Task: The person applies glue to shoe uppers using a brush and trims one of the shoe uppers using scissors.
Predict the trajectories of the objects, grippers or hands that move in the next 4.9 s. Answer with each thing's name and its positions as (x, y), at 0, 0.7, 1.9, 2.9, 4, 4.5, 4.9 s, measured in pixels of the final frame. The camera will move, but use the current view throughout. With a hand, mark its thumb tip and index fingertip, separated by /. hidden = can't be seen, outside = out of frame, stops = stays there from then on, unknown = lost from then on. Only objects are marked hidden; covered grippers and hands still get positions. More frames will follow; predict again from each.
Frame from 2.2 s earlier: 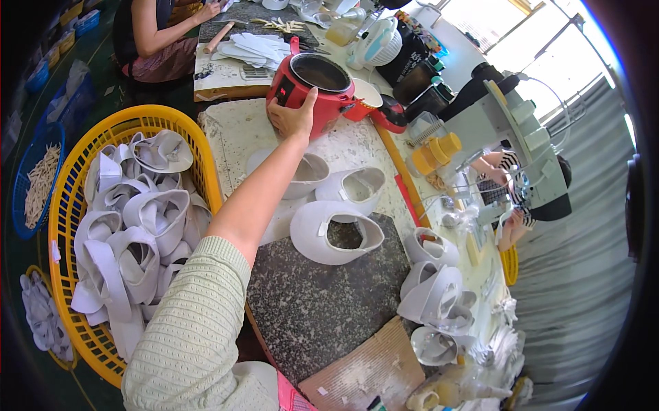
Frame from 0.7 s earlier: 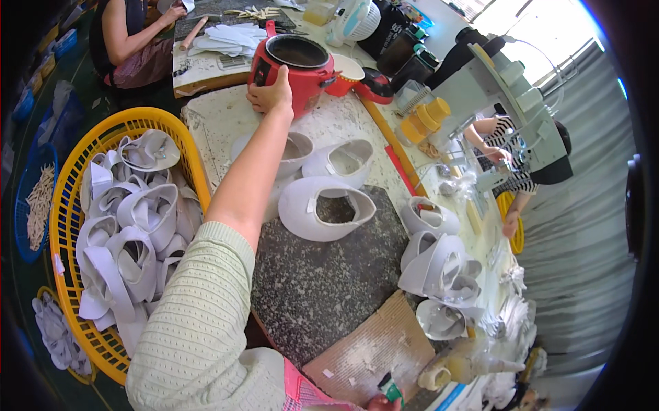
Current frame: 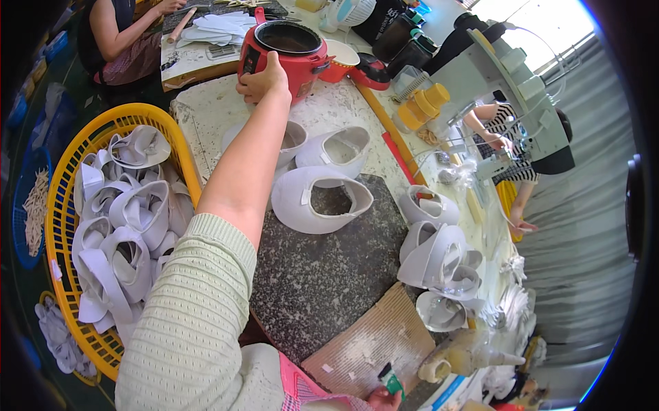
green glue brush: (391, 380) (385, 386) (387, 385) (369, 371) (370, 410) (399, 389) (414, 380)
white shoe upper: hidden hidden (353, 92) (326, 255) (375, 337) (371, 327) (387, 313)
left hand: (275, 55)/(250, 78) (265, 61)/(241, 79) (344, 71)/(331, 48) (305, 332)/(337, 355) (336, 325)/(347, 329) (355, 355)/(365, 336) (359, 343)/(363, 329)
right hand: (383, 387)/(391, 384) (395, 392)/(395, 388) (375, 392)/(387, 383) (356, 380)/(364, 372) outside/(384, 406) (414, 395)/(411, 386) (428, 384)/(429, 373)

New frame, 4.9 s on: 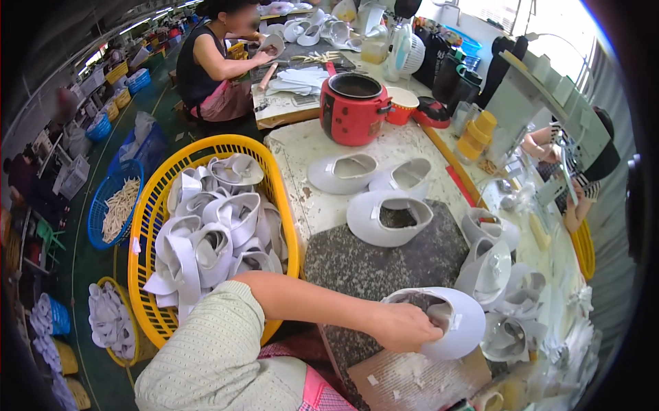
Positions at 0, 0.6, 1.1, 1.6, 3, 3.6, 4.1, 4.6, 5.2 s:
green glue brush: (459, 406) (450, 394) (447, 396) outside (443, 395) (446, 407) outside outside (490, 399)
white shoe upper: (441, 322) (423, 329) (416, 332) (424, 348) (416, 359) (418, 357) (471, 339) (459, 337) (437, 321)
left hand: (409, 351)/(416, 337) (394, 348)/(399, 339) (388, 354)/(398, 346) (391, 367)/(402, 360) (385, 374)/(399, 361) (394, 366)/(398, 359) (431, 355)/(438, 349) (417, 351)/(432, 346) (399, 339)/(409, 334)
right hand: outside/(477, 400) (451, 377)/(469, 375) (449, 390)/(459, 384) (452, 406)/(464, 403) outside/(457, 404) (454, 408)/(461, 397) outside outside (499, 406)/(504, 401)

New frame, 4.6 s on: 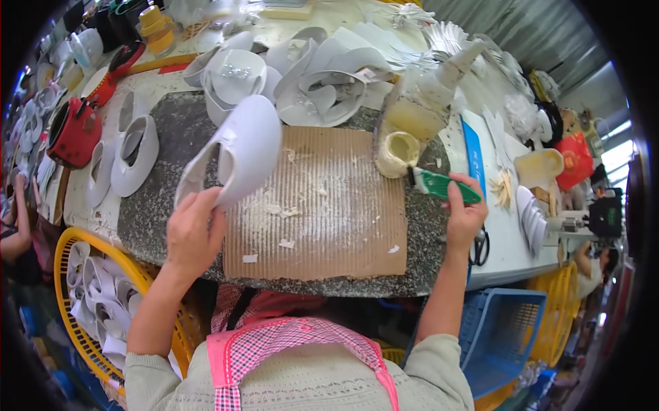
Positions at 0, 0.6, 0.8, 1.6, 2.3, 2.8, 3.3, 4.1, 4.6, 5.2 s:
green glue brush: (444, 186) (378, 152) (362, 147) (344, 184) (332, 204) (315, 208) (340, 199) (330, 206) (325, 216) (444, 176)
white shoe upper: (235, 154) (204, 170) (214, 168) (229, 197) (230, 197) (229, 195) (227, 194) (231, 195) (232, 199) (232, 156)
left hand: (216, 209)/(217, 191) (207, 218)/(205, 205) (214, 218)/(213, 203) (230, 232)/(226, 227) (231, 231)/(225, 227) unknown
right hand: (456, 184)/(455, 176) (397, 146)/(399, 137) (379, 141)/(384, 134) (354, 181)/(373, 178) (341, 198)/(353, 191) (323, 200)/(337, 190) (350, 193)/(360, 192) (348, 201)/(355, 203) (339, 205)/(355, 207) (448, 170)/(449, 161)

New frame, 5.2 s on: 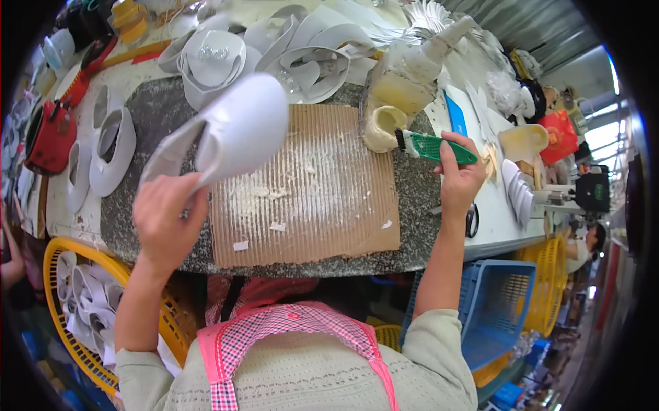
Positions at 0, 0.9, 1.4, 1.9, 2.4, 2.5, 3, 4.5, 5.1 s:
green glue brush: (436, 148) (327, 167) (306, 138) (418, 130) (384, 156) (345, 131) (298, 212) (395, 163) (349, 196)
white shoe upper: (221, 136) (274, 179) (274, 179) (233, 117) (277, 153) (273, 149) (226, 138) (283, 173) (296, 163)
left hand: (197, 186)/(194, 177) (263, 222)/(263, 206) (270, 228)/(265, 208) (238, 171)/(233, 145) (258, 149)/(274, 145) (239, 142)/(274, 143) (175, 135)/(242, 124) (293, 167)/(304, 149) (224, 116)/(293, 129)
right hand: (440, 141)/(440, 133) (351, 154)/(345, 145) (318, 145)/(309, 136) (426, 127)/(426, 120) (407, 149)/(403, 138) (364, 134)/(362, 120) (308, 191)/(300, 184) (416, 167)/(412, 156) (372, 196)/(372, 189)

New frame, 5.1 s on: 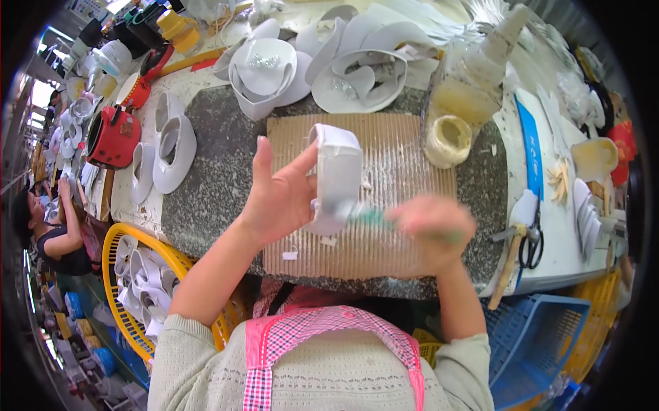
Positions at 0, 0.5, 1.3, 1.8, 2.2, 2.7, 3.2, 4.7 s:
green glue brush: (381, 217) (408, 229) (424, 186) (482, 148) (505, 162) (377, 178) (445, 198) (510, 165)
white shoe upper: (335, 177) (335, 191) (331, 186) (368, 199) (368, 196) (344, 137) (295, 112) (315, 186)
left hand: (257, 133)/(336, 140) (307, 173)/(307, 172) (287, 213)/(291, 198) (328, 218)/(345, 200) (326, 196)/(339, 185) (327, 116)/(336, 104) (339, 176)/(340, 162) (304, 247)/(310, 224)
right hand: (408, 218)/(406, 211) (404, 237)/(406, 227) (416, 212)/(413, 195) (484, 147)/(483, 140) (507, 165)/(510, 157) (387, 194)/(380, 185) (470, 184)/(461, 176) (510, 172)/(510, 163)

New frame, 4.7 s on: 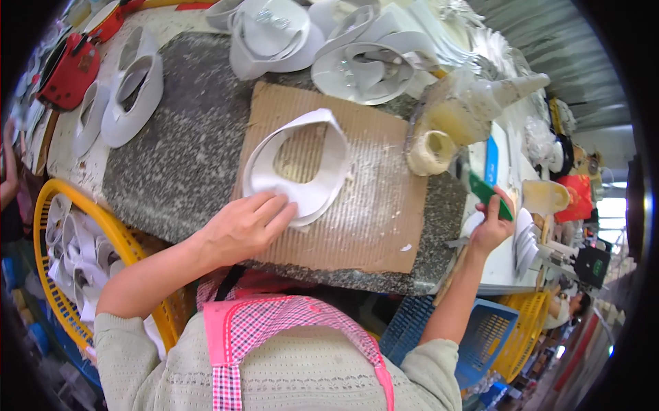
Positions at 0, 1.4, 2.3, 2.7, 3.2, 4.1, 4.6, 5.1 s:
green glue brush: (482, 189) (328, 202) (332, 209) (362, 240) (372, 237) (392, 242) (456, 160) (456, 190)
white shoe upper: (297, 167) (294, 171) (301, 172) (297, 119) (124, 22) (118, 39) stops
white shoe upper: (227, 12) (227, 12) (227, 12) (227, 12) (227, 12) outside (312, 163) (294, 175)
left hand: (273, 232)/(286, 209) (271, 239)/(279, 220) (279, 239)/(288, 219) (244, 126)/(249, 113) (96, 41)/(97, 39) outside (243, 192)/(254, 168) (274, 221)/(278, 197)
right hand: (481, 194)/(482, 187) (328, 209)/(316, 204) (338, 205)/(339, 195) (381, 224)/(379, 216) (391, 221)/(384, 217) (412, 227)/(401, 221) (463, 160)/(468, 154) (459, 189)/(458, 182)

